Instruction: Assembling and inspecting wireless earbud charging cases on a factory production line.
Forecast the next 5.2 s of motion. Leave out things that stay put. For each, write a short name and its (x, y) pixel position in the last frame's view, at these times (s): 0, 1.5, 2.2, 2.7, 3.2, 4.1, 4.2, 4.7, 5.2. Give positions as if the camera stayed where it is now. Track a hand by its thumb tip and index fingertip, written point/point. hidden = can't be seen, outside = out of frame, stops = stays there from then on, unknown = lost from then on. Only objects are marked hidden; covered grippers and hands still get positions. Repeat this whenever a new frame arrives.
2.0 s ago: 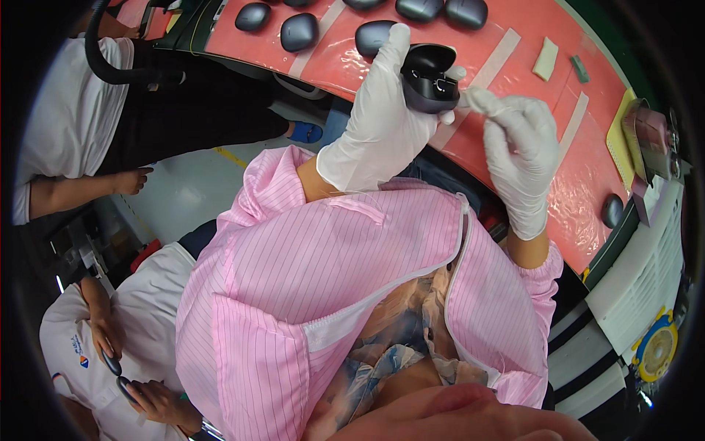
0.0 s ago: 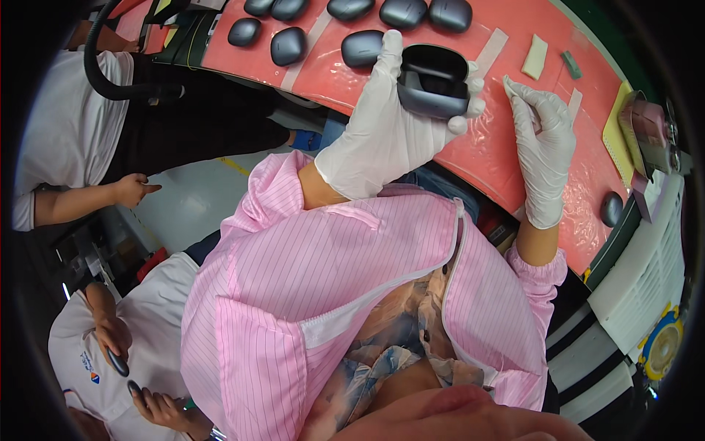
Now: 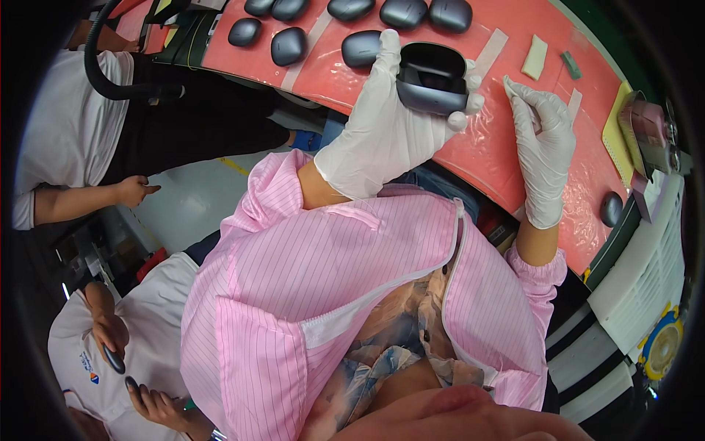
dark gray earbud charging case: (432, 82) (461, 125) (465, 109) (452, 122) (423, 96) (133, 325) (135, 329) (130, 315) (129, 311)
white wiping cloth: hidden (553, 138) (496, 109) (524, 105) (541, 137) stops
left hand: (386, 32)/(468, 64) (459, 87)/(500, 113) (448, 81)/(485, 101) (406, 34)/(498, 109) (446, 133)/(424, 11) (135, 333)/(124, 318) (137, 325)/(125, 324) (131, 293)/(122, 320) (125, 294)/(120, 311)
right hand: (514, 101)/(515, 88) (478, 144)/(503, 81) (463, 148)/(450, 130) (532, 125)/(537, 102) (464, 105)/(488, 47) (228, 117)/(190, 85) (230, 121)/(188, 94) (227, 134)/(185, 105) (229, 119)/(188, 94)

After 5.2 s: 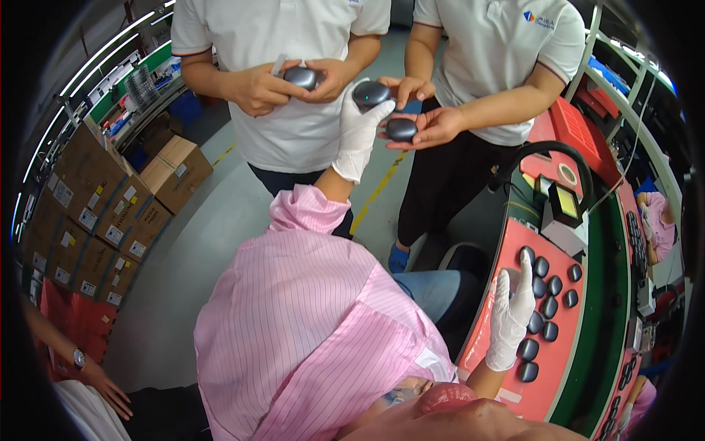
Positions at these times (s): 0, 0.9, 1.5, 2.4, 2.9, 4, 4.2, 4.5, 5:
dark gray earbud charging case: (371, 95) (471, 229) (378, 96) (366, 88) (375, 90) (484, 178) (498, 199) (493, 199) (485, 143)
left hand: (394, 106)/(372, 81) (474, 262)/(484, 217) (402, 114)/(374, 74) (381, 94)/(374, 84) (394, 101)/(380, 82) (492, 204)/(491, 165) (500, 223)/(508, 186) (498, 223)/(501, 190) (487, 172)/(478, 152)
right hand: (507, 274)/(526, 253) (501, 277)/(522, 254) (496, 279)/(514, 257) (494, 278)/(514, 256) (497, 277)/(517, 254) (491, 274)/(510, 256) (482, 231)/(502, 205) (497, 251)/(507, 231) (476, 272)/(481, 258)

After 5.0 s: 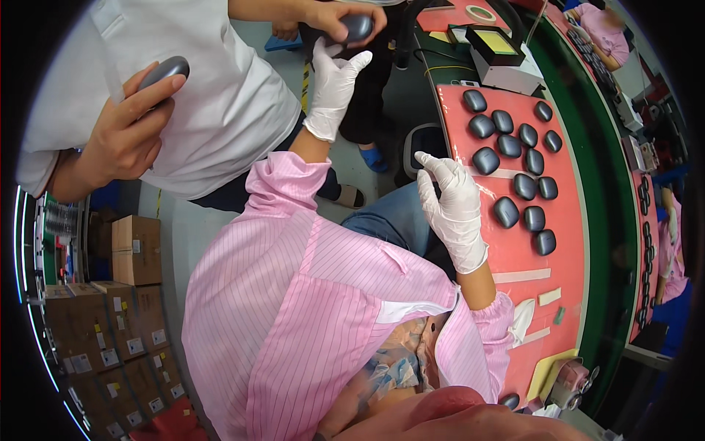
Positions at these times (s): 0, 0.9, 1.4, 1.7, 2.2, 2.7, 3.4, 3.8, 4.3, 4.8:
dark gray earbud charging case: hidden hidden hidden (638, 264) (630, 249) (616, 238) (583, 217) (579, 208) (572, 197) (564, 184)
dark gray earbud charging case: hidden hidden hidden (632, 296) (632, 296) (633, 301) (595, 239) (576, 223) (567, 243) (480, 247)
left hand: (373, 57)/(352, 42) (464, 106)/(467, 87) (547, 158)/(552, 139) (602, 219)/(610, 201) (629, 263)/(637, 237) (614, 303)/(635, 282) (570, 231)/(580, 223) (557, 231)/(575, 225) (250, 148)/(275, 126) (502, 274)/(521, 248)
right hand: (425, 175)/(421, 157) (475, 224)/(485, 206) (570, 302)/(574, 291) (561, 283)/(571, 276) (563, 304)/(568, 293) (561, 295)/(567, 289) (576, 312)/(578, 296) (566, 295)/(567, 282) (386, 124)/(343, 59) (505, 208)/(507, 180)

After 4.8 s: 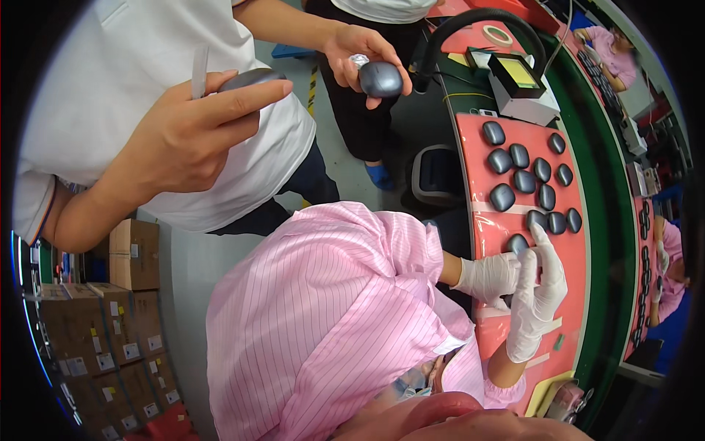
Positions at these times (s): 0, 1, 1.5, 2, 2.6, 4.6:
dark gray earbud charging case: (508, 300) (509, 298) hidden hidden hidden (519, 289)
left hand: (513, 310)/(534, 287) (501, 309)/(520, 284) (499, 312)/(527, 284) (501, 312)/(521, 286) (509, 312)/(536, 280) (533, 288)/(558, 267)
right hand: (526, 254)/(531, 228) (539, 277)/(547, 261) (536, 278)/(546, 263) (530, 278)/(540, 261) (503, 158)/(504, 139) (556, 350)/(561, 339)

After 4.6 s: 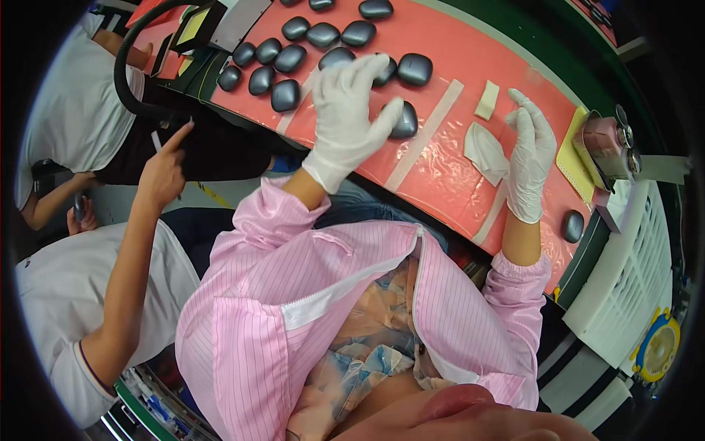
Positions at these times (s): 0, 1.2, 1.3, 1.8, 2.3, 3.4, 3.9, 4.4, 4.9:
dark gray earbud charging case: (414, 69) (492, 119) (489, 119) (488, 125) (483, 121) (483, 128) (479, 126) (489, 122) (483, 121)
left hand: (400, 104)/(387, 60) (490, 144)/(487, 112) (489, 144)/(485, 112) (485, 147)/(480, 113) (483, 146)/(474, 112) (482, 154)/(477, 124) (479, 152)/(473, 114) (156, 42)/(161, 30) (148, 2)/outside
right hand: (518, 111)/(510, 94) (519, 111)/(498, 95) (517, 116)/(496, 98) (513, 120)/(495, 103) (494, 123)/(490, 97) (502, 129)/(495, 101) (495, 125)/(495, 96) (508, 121)/(502, 95) (499, 116)/(493, 94)

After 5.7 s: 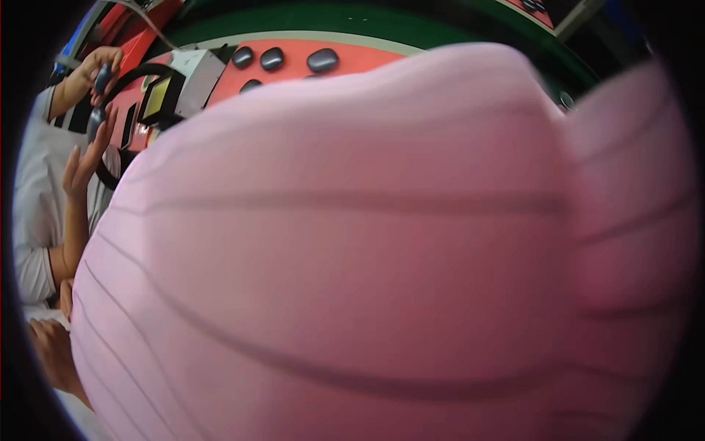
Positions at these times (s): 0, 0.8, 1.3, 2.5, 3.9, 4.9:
dark gray earbud charging case: hidden (424, 167) (407, 204) hidden (361, 198) (356, 200)
white wiping cloth: hidden hidden hidden hidden (428, 183) (362, 183)
left hand: (425, 235)/(421, 206) (423, 195)/(414, 153) (406, 233)/(400, 201) (191, 174)/(195, 178) (336, 158)/(394, 176) (337, 203)/(375, 174)
right hand: (492, 155)/(475, 132) (425, 176)/(433, 145) (423, 204)/(411, 180) (435, 189)/(422, 174) (434, 195)/(435, 171) (367, 234)/(357, 226)

